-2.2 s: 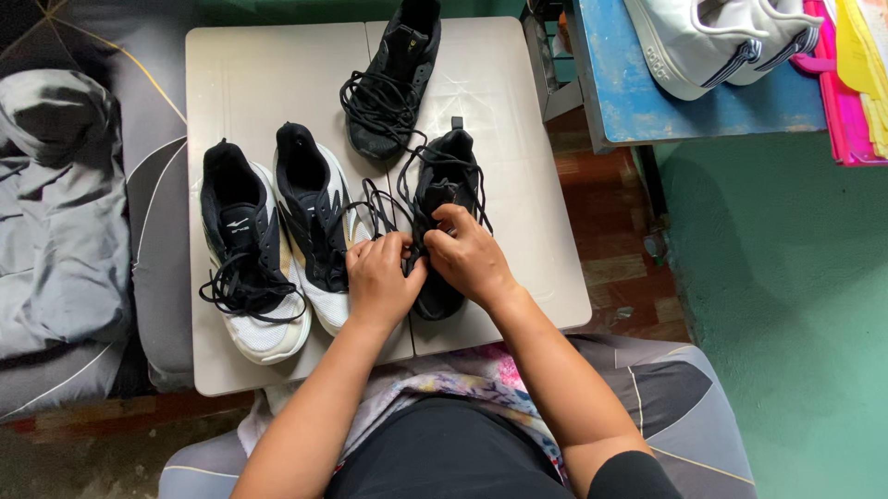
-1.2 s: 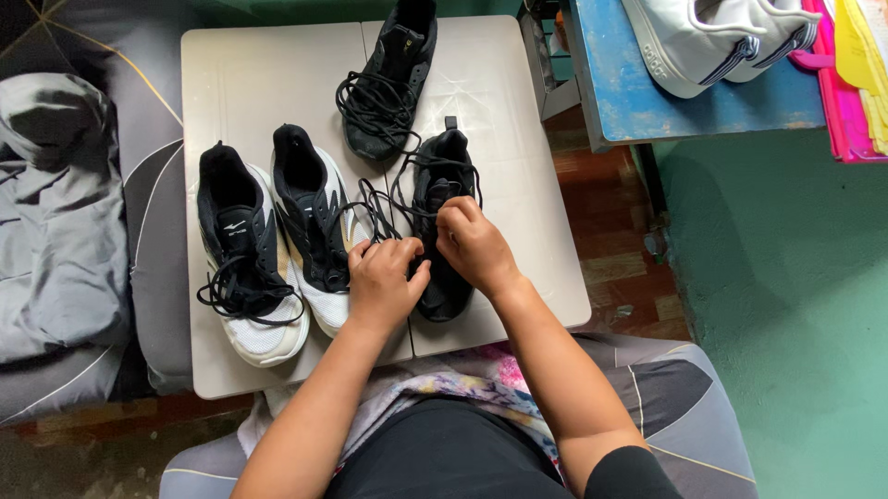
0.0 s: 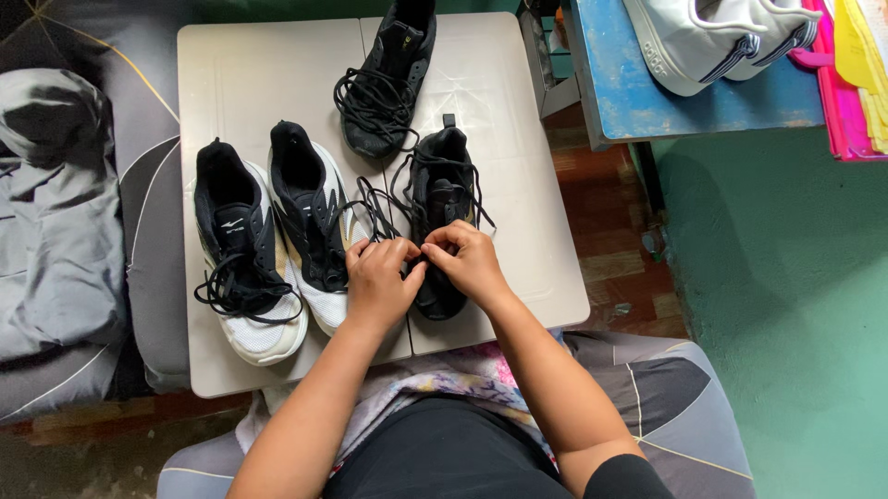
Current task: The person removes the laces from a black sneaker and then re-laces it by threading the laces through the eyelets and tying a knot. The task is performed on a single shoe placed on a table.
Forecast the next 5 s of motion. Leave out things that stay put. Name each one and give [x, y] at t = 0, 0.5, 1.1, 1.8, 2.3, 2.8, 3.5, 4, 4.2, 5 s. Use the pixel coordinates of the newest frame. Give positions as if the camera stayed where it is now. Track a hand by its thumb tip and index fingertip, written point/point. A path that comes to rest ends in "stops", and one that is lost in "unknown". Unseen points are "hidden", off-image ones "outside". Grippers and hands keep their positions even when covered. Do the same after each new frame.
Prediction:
black shoelace: [418, 212] [417, 213] [420, 215] [418, 214] [424, 214] [437, 215] [441, 215] stops
left hand: [423, 264]/[413, 256] [427, 267]/[417, 256] [429, 266]/[421, 257] [427, 263]/[415, 253] [436, 255]/[435, 241] [454, 244]/[453, 244] [454, 240]/[446, 240] [453, 236]/[446, 234] [451, 234]/[445, 229] [443, 221]/[438, 218]
right hand: [426, 247]/[429, 242] [431, 242]/[438, 241] [440, 235]/[446, 236] [457, 255]/[473, 242] [455, 256]/[465, 244] [463, 255]/[468, 245] stops

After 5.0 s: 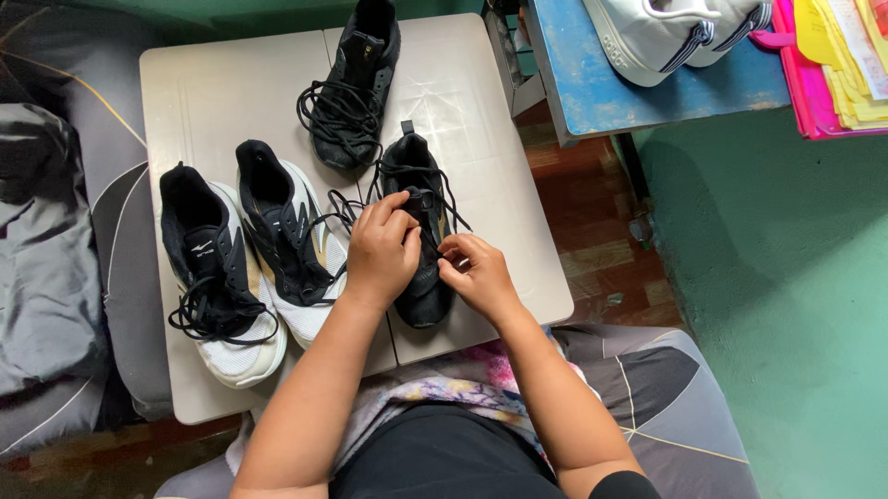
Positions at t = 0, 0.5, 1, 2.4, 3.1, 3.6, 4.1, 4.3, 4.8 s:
black shoelace: [415, 218] [415, 218] [409, 218] [411, 223] [409, 223] [405, 221] [388, 223] stops
left hand: [414, 230]/[409, 228] [413, 230]/[409, 224] [407, 244]/[403, 223] [421, 255]/[415, 253] [416, 254]/[409, 250] [406, 244]/[402, 238] [372, 250]/[371, 244] [382, 264]/[379, 261] [396, 275]/[381, 264]
right hand: [441, 262]/[442, 249] [440, 263]/[442, 250] [444, 276]/[432, 246] [429, 266]/[441, 246] [434, 264]/[433, 252] [434, 266]/[434, 253] [430, 267]/[430, 254] [425, 269]/[417, 258] [400, 263]/[403, 255]

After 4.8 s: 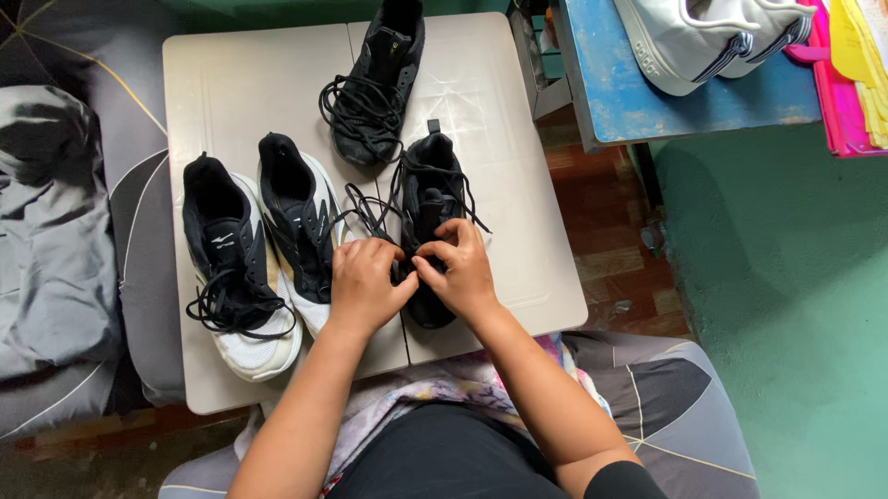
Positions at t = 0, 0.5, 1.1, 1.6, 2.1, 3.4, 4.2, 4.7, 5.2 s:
right hand: [417, 261]/[421, 253] [422, 255]/[427, 249] [422, 251]/[427, 244] [421, 261]/[425, 251] [417, 266]/[417, 249] [426, 252]/[427, 246] [426, 252]/[429, 245] [449, 256]/[450, 245] [444, 253]/[447, 247]

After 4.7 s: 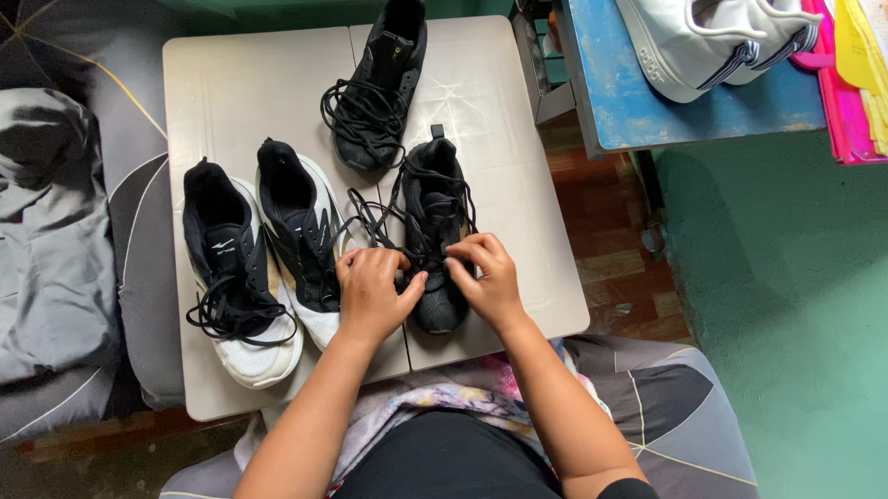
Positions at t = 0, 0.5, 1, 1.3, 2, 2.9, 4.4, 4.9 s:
left hand: [424, 276]/[403, 270] [415, 275]/[405, 268] [417, 275]/[405, 261] [421, 268]/[413, 259] [420, 257]/[413, 250] [417, 258]/[411, 255] [414, 254]/[404, 245] [417, 266]/[403, 247]
right hand: [450, 261]/[451, 250] [446, 257]/[449, 252] [459, 253]/[462, 254] [454, 258]/[459, 255] [443, 265]/[460, 246] [416, 276]/[425, 273] [434, 261]/[440, 246] [453, 248]/[455, 248]

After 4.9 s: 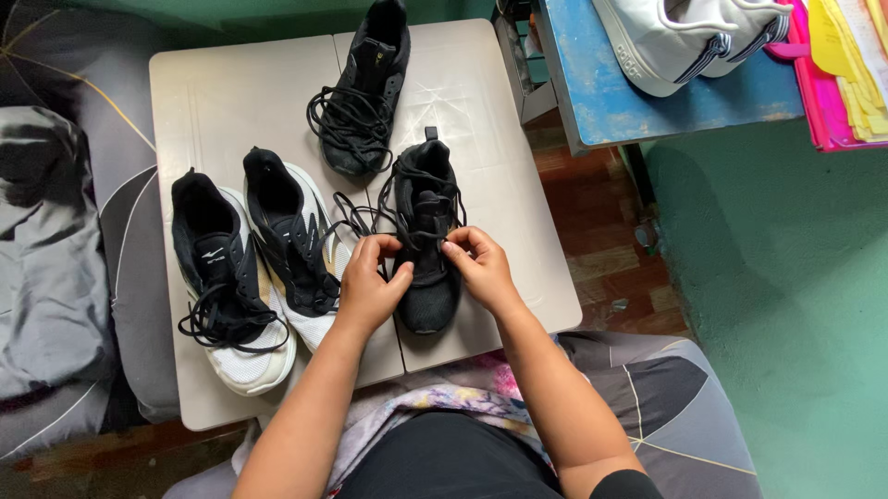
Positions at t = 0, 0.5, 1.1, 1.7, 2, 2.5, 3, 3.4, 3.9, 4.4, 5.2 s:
left hand: [408, 264]/[394, 246] [412, 267]/[395, 249] [418, 268]/[410, 262] [415, 281]/[400, 242] [401, 272]/[396, 240] [398, 266]/[394, 246] [407, 265]/[409, 253] [432, 255]/[422, 245] [428, 252]/[421, 245] stops
right hand: [445, 245]/[446, 245] [447, 242]/[451, 243] [448, 242]/[449, 244] [449, 243]/[449, 245] [451, 243]/[451, 245] [449, 243]/[449, 244] [444, 263]/[441, 244] [441, 263]/[441, 244] [433, 264]/[440, 251] [429, 272]/[438, 253] [431, 272]/[439, 256]

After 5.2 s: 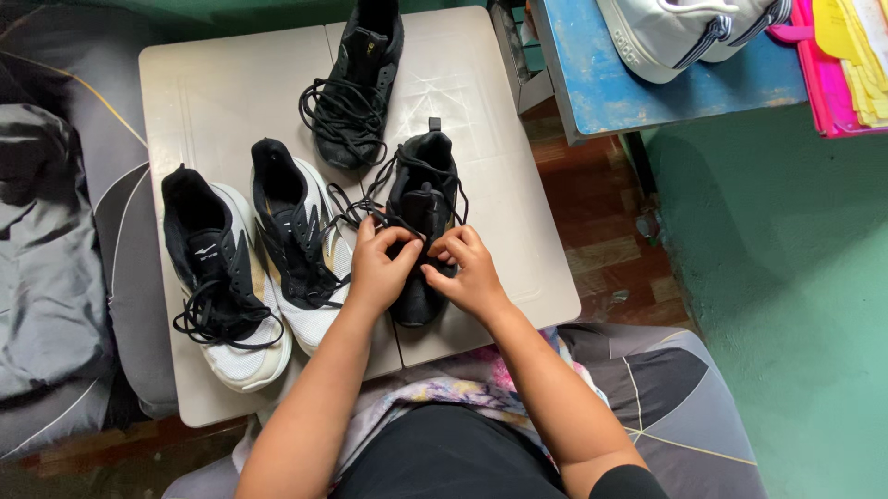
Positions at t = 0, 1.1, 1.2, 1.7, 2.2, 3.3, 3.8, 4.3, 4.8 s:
left hand: [417, 245]/[411, 241] [387, 261]/[384, 234] [386, 262]/[385, 233] [404, 277]/[390, 235] [406, 271]/[391, 244] stops
right hand: [425, 269]/[433, 252] [402, 250]/[405, 235] [401, 252]/[404, 236] [408, 245]/[412, 240] [411, 240]/[413, 236] [410, 253]/[418, 248] [410, 246]/[417, 245] [419, 244]/[426, 234] [423, 258]/[445, 244]

